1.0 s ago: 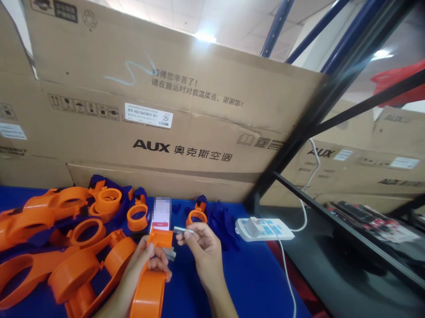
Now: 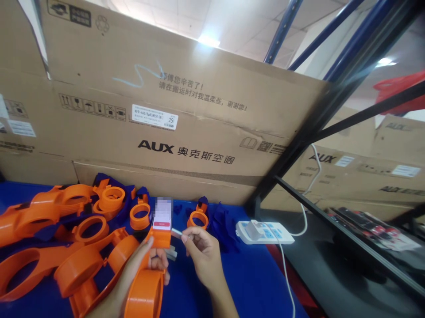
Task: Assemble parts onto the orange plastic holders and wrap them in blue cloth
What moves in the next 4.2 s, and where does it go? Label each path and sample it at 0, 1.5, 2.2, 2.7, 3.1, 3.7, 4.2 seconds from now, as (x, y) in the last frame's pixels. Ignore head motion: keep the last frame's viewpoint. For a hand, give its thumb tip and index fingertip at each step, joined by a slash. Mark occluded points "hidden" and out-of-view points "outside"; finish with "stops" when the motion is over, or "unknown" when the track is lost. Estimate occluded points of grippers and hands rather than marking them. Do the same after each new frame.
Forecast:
orange plastic tape holder: (148, 278) (151, 283) (147, 277) (147, 278) (147, 276) (151, 282) (156, 282)
small metal blade: (178, 233) hidden (181, 239) (180, 228) (177, 231) (170, 234) (162, 235)
left hand: (157, 235)/(164, 264) (158, 244)/(175, 245) (152, 233)/(168, 238) (154, 235)/(171, 250) (153, 234)/(169, 247) (161, 241)/(170, 250) (161, 242)/(167, 245)
right hand: (183, 234)/(183, 236) (173, 239)/(172, 240) (185, 228)/(185, 236) (184, 231)/(187, 230) (182, 234)/(183, 236) (176, 236)/(177, 239) (175, 240)/(168, 240)

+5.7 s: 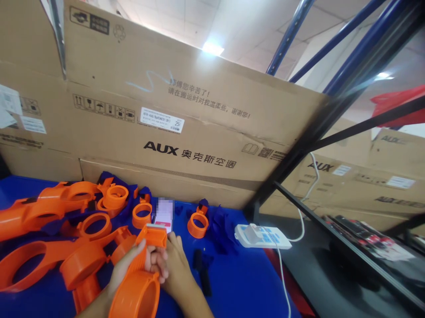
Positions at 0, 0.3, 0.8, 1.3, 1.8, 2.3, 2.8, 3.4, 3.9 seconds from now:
orange plastic tape holder: (139, 278) (145, 278) (155, 282) (154, 282) (154, 282) (154, 285) (154, 285) (153, 286) (152, 281)
black plastic clip: hidden (180, 231) (168, 240) (166, 239) (164, 241) stops
left hand: (148, 236)/(162, 245) (155, 240)/(165, 252) (165, 244)/(165, 233) unknown

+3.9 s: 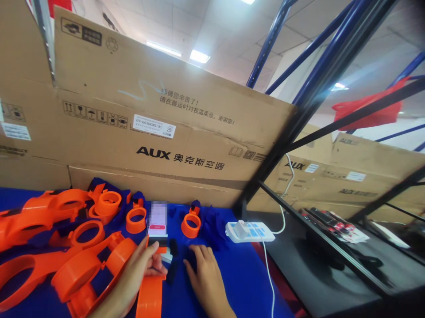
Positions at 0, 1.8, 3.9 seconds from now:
orange plastic tape holder: (150, 283) hidden (150, 274)
black plastic clip: (158, 241) hidden (150, 235)
small blue side cap: hidden (175, 232) (176, 245)
right hand: (190, 258)/(187, 248) (175, 235)/(172, 221) (167, 239)/(159, 229)

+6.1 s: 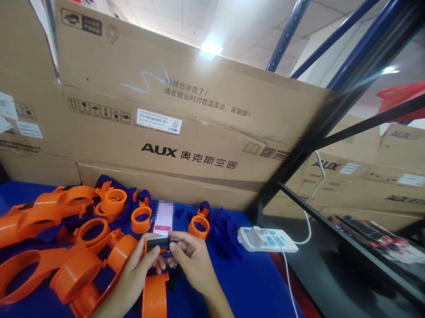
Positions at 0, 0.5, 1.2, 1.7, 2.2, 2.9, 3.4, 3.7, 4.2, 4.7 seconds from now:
orange plastic tape holder: (155, 283) (154, 284) (154, 286) (152, 290) (156, 292) (156, 291) (153, 284) (166, 287) (144, 286) (143, 285)
black plastic clip: (157, 244) (156, 243) (154, 243) (160, 247) (159, 254) (165, 244) (169, 238) (164, 240) (158, 236) (159, 236)
small blue side cap: (170, 242) (168, 243) (166, 244) (169, 256) (163, 270) (163, 259) (180, 246) (179, 250) (169, 244) (171, 244)
left hand: (159, 244)/(163, 242) (161, 243)/(162, 242) (158, 241)/(160, 236) (157, 240)/(165, 233) (154, 239)/(167, 235) (172, 260)/(176, 243) (158, 243)/(163, 231) (158, 246)/(162, 234) (153, 236)/(160, 252) (152, 234)/(168, 248)
right hand: (170, 243)/(168, 233) (164, 254)/(165, 229) (163, 255)/(162, 231) (173, 245)/(168, 242) (167, 258)/(165, 237) (168, 255)/(174, 245) (184, 233)/(174, 231) (176, 236)/(169, 232) (178, 244)/(175, 241) (181, 252)/(177, 244)

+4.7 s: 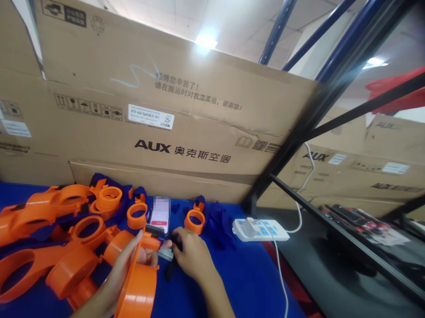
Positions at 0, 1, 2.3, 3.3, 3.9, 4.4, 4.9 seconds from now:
orange plastic tape holder: (139, 276) (140, 279) (141, 284) (152, 285) (140, 286) (144, 286) (147, 283)
small blue side cap: (166, 237) (169, 237) (165, 242) (155, 252) (141, 256) (143, 253) (141, 243)
curved blue plastic cover: hidden hidden (217, 226) (220, 227) (173, 238) (159, 244) (182, 264)
left hand: (148, 229)/(164, 241) (151, 230)/(157, 260) (146, 237)/(161, 235) (149, 236)/(152, 230) (144, 229)/(150, 240) (143, 231)/(147, 240) unknown
right hand: (177, 244)/(173, 237) (173, 230)/(167, 232) (216, 228)/(218, 219) (219, 220)/(218, 216) (187, 224)/(181, 227) (155, 247)/(150, 231) (187, 247)/(165, 248)

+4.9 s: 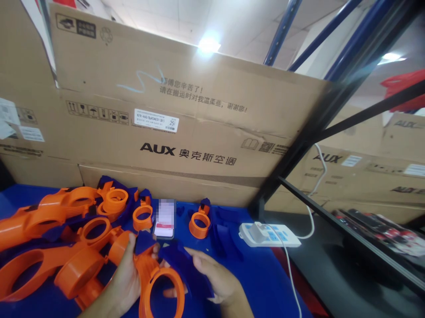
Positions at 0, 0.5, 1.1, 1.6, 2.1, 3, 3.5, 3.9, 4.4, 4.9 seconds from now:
orange plastic tape holder: (153, 287) (156, 284) (167, 266) (167, 270) (167, 271) (157, 248) (164, 239) (157, 245) (164, 282) (162, 264)
black plastic clip: hidden hidden hidden hidden hidden hidden hidden hidden (140, 252) (151, 223)
small blue side cap: (146, 246) (145, 237) (149, 244) (150, 244) (149, 243) hidden hidden hidden (154, 254) (160, 221)
curved blue plastic cover: (187, 269) (164, 267) (176, 241) (172, 248) (172, 249) (173, 255) (168, 260) (173, 255) (178, 258) (172, 239)
right hand: (193, 252)/(170, 252) (168, 286)/(160, 255) (175, 247)/(173, 232) (171, 252)/(169, 244) (171, 256)/(168, 243) (170, 270)/(174, 234) (166, 273)/(170, 239) (169, 268)/(177, 230) (168, 265)/(163, 249) (176, 247)/(171, 233)

